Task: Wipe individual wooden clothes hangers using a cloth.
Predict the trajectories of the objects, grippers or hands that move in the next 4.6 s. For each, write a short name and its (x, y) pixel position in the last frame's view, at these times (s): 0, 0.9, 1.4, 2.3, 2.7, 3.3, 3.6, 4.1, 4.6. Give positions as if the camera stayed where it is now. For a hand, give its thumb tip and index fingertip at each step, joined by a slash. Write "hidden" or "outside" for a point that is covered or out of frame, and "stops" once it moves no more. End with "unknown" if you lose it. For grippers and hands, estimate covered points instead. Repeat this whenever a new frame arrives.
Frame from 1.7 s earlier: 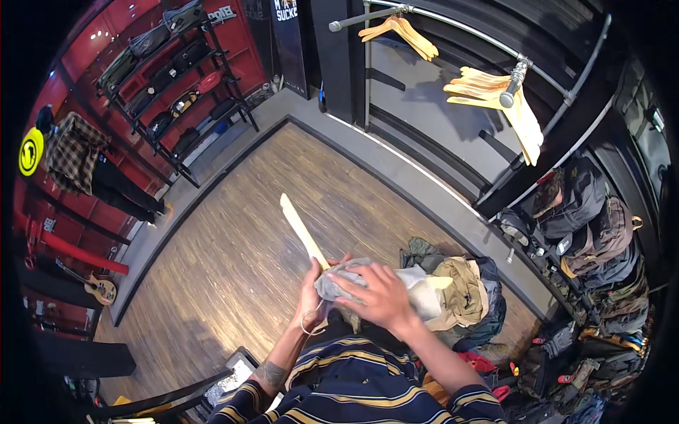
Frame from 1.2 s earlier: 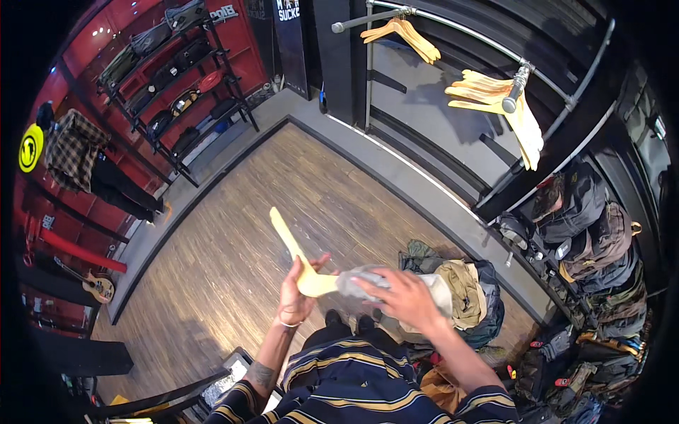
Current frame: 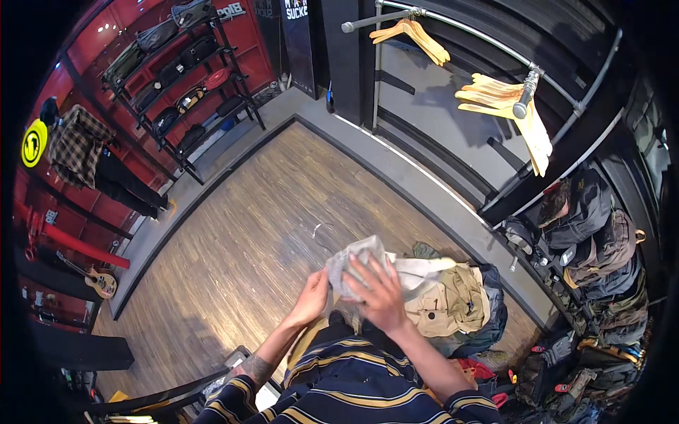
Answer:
wooden clothes hanger: (337, 279) (294, 239) (266, 217) (303, 157) (337, 126) (338, 105) (322, 101) (329, 83) (337, 99)
gray cloth: (363, 267) (317, 240) (282, 261) (343, 163) (374, 135) (338, 142) (362, 101) (340, 128) (363, 173)
left hand: (323, 264)/(341, 272) (294, 233)/(317, 235) (275, 220)/(299, 217) (295, 184)/(312, 187) (320, 158)/(335, 166) (323, 136)/(340, 137) (315, 132)/(331, 139) (326, 120)/(334, 123) (325, 129)/(337, 130)
right hand: (366, 288)/(360, 273) (307, 271)/(302, 250) (298, 288)/(272, 274) (350, 179)/(340, 164) (380, 151)/(375, 136) (342, 158)/(339, 142) (363, 109)/(365, 96) (349, 130)/(349, 131) (360, 182)/(367, 164)

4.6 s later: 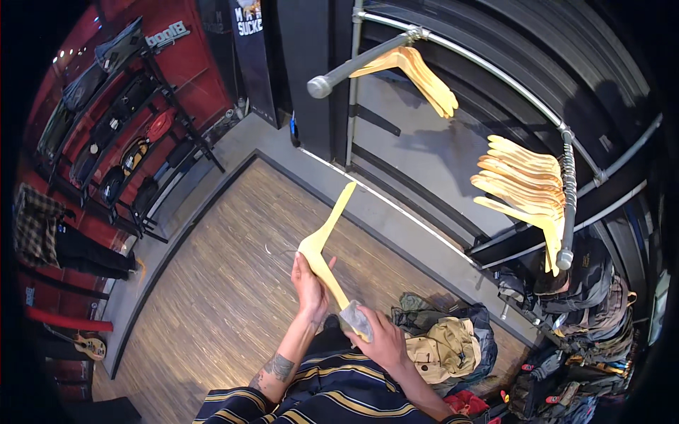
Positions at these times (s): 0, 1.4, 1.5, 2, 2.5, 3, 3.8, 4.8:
wooden clothes hanger: (312, 247) (560, 289) (568, 287) (545, 248) (549, 227) stops
gray cloth: (355, 320) (516, 331) (516, 338) (524, 314) (524, 306) (435, 321) (473, 151) (423, 199)
wooden clothes hanger: (399, 59) (399, 59) (399, 59) (399, 59) (399, 59) (399, 59) (402, 66) (315, 182)
left hand: (296, 254)/(311, 245) (475, 256)/(468, 250) (490, 257)/(484, 251) (461, 231)/(451, 227) (462, 204)/(445, 205) (401, 240)/(395, 244) (338, 225)/(337, 229) (315, 213)/(319, 219)
right hand: (353, 333)/(359, 307) (539, 329)/(543, 320) (542, 329)/(543, 320) (539, 294)/(540, 293) (546, 277)/(546, 288) (452, 297)/(451, 299) (448, 120)/(457, 117) (384, 199)/(388, 197)

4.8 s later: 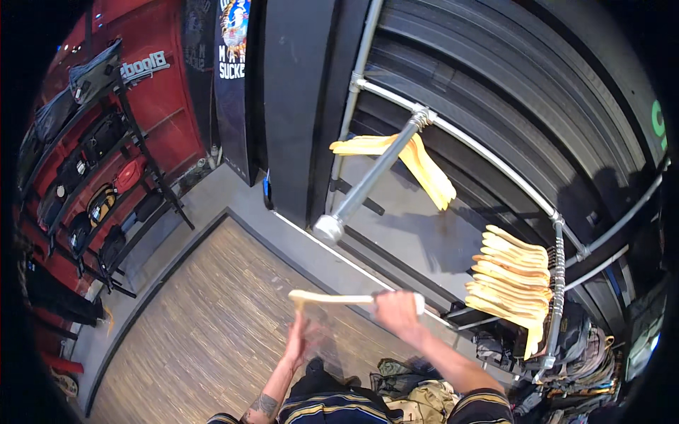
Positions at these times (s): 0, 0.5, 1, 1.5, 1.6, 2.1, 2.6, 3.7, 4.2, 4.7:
gray cloth: (414, 304) (389, 398) (416, 389) (395, 418) (404, 421) (398, 405) (360, 416) (382, 421) (411, 406) (400, 388)
wooden clothes hanger: (306, 298) (299, 343) (390, 408) outside outside outside (326, 398) outside (325, 420) (362, 416)
left hand: (301, 318)/(303, 316) (285, 341)/(300, 340) (385, 417)/(387, 400) outside/(388, 417) outside/(384, 414) outside/(369, 419) (315, 417)/(330, 395) outside/(322, 422) (311, 418)/(326, 414) (348, 410)/(362, 409)
right hand: (374, 306)/(378, 302) (403, 376)/(390, 365) (405, 421)/(422, 392) outside/(382, 423) outside (420, 408)/(408, 406) outside (383, 415)/(388, 406) (404, 413)/(417, 400) (397, 402)/(397, 390)

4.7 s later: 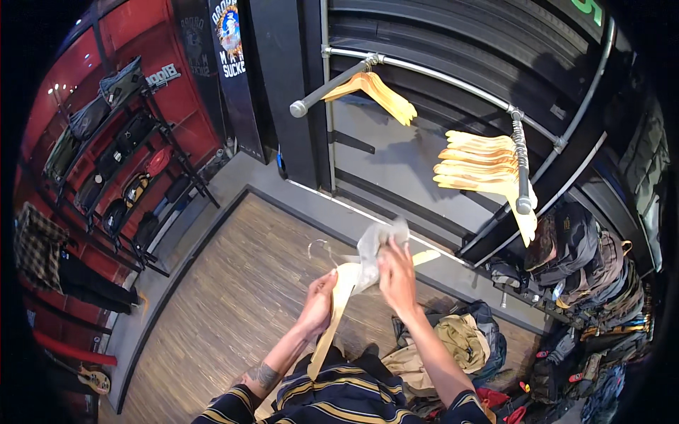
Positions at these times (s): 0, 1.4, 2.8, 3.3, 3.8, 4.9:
gray cloth: (378, 246) (363, 233) (330, 261) (326, 251) (341, 244) (343, 267)
wooden clothes hanger: (346, 278) (332, 268) (318, 256) (311, 252) (321, 256) (326, 262)
left hand: (332, 270)/(348, 276) (318, 269)/(328, 263) (301, 260)/(318, 247) (295, 262)/(310, 247) (300, 262)/(323, 245) (311, 260)/(326, 253)
right hand: (378, 263)/(376, 249) (352, 244)/(355, 225) (334, 289)/(330, 263) (327, 288)/(325, 267) (331, 278)/(331, 251) (343, 284)/(347, 267)

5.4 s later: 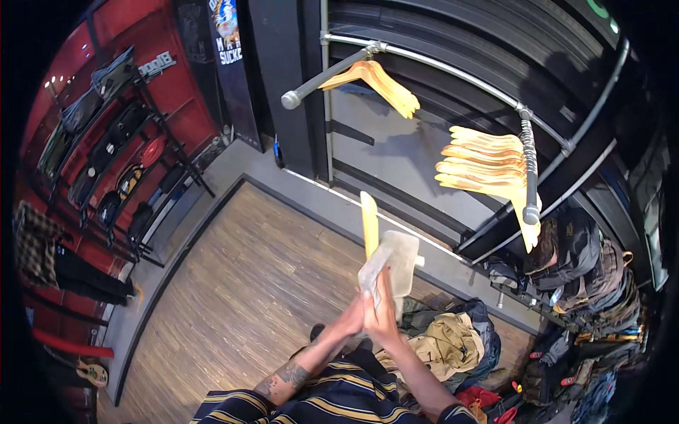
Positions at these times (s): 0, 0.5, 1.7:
gray cloth: (390, 263) (371, 217) (397, 296)
left hand: (361, 286)/(373, 283) (362, 285)/(365, 290) (363, 259)/(366, 285)
right hand: (372, 292)/(386, 268) (368, 255)/(373, 228) (388, 287)/(413, 263)

